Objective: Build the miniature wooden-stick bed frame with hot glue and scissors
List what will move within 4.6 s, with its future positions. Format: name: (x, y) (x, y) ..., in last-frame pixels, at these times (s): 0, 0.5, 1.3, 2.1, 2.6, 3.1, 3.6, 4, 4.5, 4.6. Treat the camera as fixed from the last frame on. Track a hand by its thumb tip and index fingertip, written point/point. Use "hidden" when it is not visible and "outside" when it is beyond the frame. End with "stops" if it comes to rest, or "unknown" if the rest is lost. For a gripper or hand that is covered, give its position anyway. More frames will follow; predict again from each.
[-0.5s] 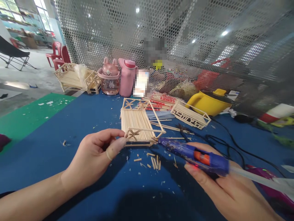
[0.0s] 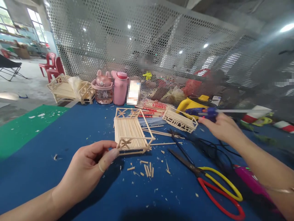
blue hot glue gun: (204, 113) (197, 114) (187, 116) stops
left hand: (117, 151)/(118, 150) (131, 153)/(132, 150) (144, 152)/(147, 149) (113, 140)/(115, 133) (115, 139)/(117, 133) (115, 140)/(116, 134) (115, 142)/(116, 135) (140, 159)/(137, 154) (134, 155)/(127, 162) (133, 156)/(125, 164)

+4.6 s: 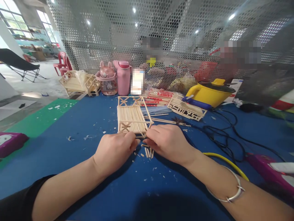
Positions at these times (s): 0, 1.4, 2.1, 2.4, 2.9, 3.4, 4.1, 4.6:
left hand: (134, 138)/(127, 145) (138, 145)/(134, 146) (136, 139)/(135, 131) (138, 134)/(139, 130) (140, 130)/(148, 105) (149, 127)/(157, 108) (147, 126)/(153, 111) (148, 128)/(155, 108)
right hand: (144, 139)/(150, 140) (145, 135)/(145, 133) (146, 132)/(143, 127) (150, 135)/(145, 129) (156, 136)/(150, 128) (154, 138)/(150, 131) (153, 138)/(149, 131) (152, 136)/(151, 133)

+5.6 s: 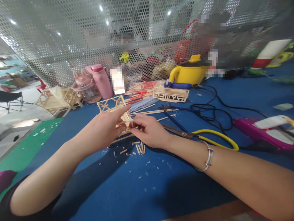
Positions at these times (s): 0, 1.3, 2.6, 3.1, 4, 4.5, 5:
blue hot glue gun: (178, 85) (178, 85) (178, 85) (173, 96) (154, 141) (151, 137) (152, 135)
wooden-stick bed frame: (117, 120) (116, 120) (113, 121) (112, 120) (110, 120) stops
left hand: (125, 125)/(131, 106) (124, 127)/(132, 107) (85, 127)/(93, 116) (87, 124)/(100, 119) (91, 126)/(101, 120) (93, 127)/(103, 121) (93, 127)/(103, 121)

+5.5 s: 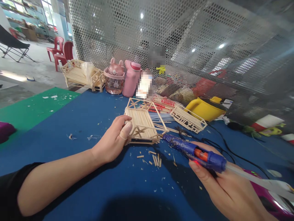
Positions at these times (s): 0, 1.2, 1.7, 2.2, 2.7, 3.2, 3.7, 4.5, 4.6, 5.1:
blue hot glue gun: (199, 153) hidden (212, 112) (198, 115) (200, 117) stops
short wooden stick piece: hidden hidden hidden hidden hidden hidden hidden (160, 167) (161, 167) (162, 158)
left hand: (130, 122)/(132, 119) (130, 123)/(132, 118) (131, 123)/(132, 119) (130, 121)/(130, 117) (125, 117)/(124, 113) (124, 117)/(123, 111) (145, 175)/(147, 150) (160, 164)/(156, 166) (161, 167)/(157, 168) (163, 160)/(159, 164)

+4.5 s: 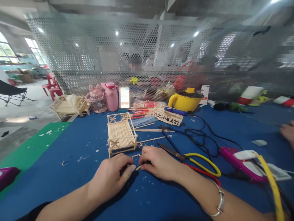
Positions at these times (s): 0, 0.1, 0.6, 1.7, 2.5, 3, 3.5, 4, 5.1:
red and yellow scissors: (182, 158) (182, 158) (182, 158) (178, 160) (171, 180) (146, 183) (145, 194) (149, 193) (154, 185)
short wooden stick piece: (138, 168) (139, 167) (138, 159) (136, 171) (133, 160) (130, 159) (133, 166) (137, 173) (133, 171)
left hand: (133, 165)/(134, 167) (136, 166)/(136, 169) (136, 161)/(137, 165) (139, 168)/(140, 169) (133, 162)/(135, 159) (126, 160)/(130, 159) (129, 170)/(131, 167) (133, 175)/(136, 173) (136, 174)/(134, 171)
right hand: (142, 167)/(140, 166) (143, 167)/(141, 168) (144, 164)/(140, 161) (170, 163)/(171, 162) (167, 214)/(157, 179) (143, 195)/(138, 182) (144, 199)/(133, 186) (139, 197)/(140, 192) (146, 185)/(146, 171)

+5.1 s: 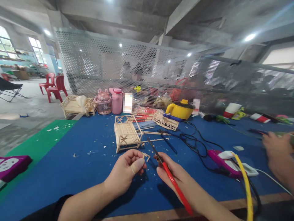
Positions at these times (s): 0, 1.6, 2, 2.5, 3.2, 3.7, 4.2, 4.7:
red and yellow scissors: (162, 163) (188, 163) stops
blue-handled cutting pliers: (165, 138) (172, 148) (195, 152) (170, 166) (170, 170) (167, 174) (169, 140) hidden
short wooden stick piece: (144, 158) (168, 174) (160, 164) (155, 156) (155, 162) (155, 162) (156, 166) (149, 159)
left hand: (148, 158)/(144, 159) (170, 171)/(167, 178) (162, 162)/(161, 167) (160, 159)/(157, 160) (159, 165)/(160, 174) (159, 161)/(159, 174) (157, 167)/(162, 168) (149, 159)/(149, 165)
right hand: (155, 168)/(152, 160) (182, 173)/(175, 164) (191, 178)/(172, 147) (177, 178)/(164, 154) (177, 180)/(161, 164) (173, 194)/(165, 193) (174, 145)/(171, 135) (155, 160)/(151, 160)

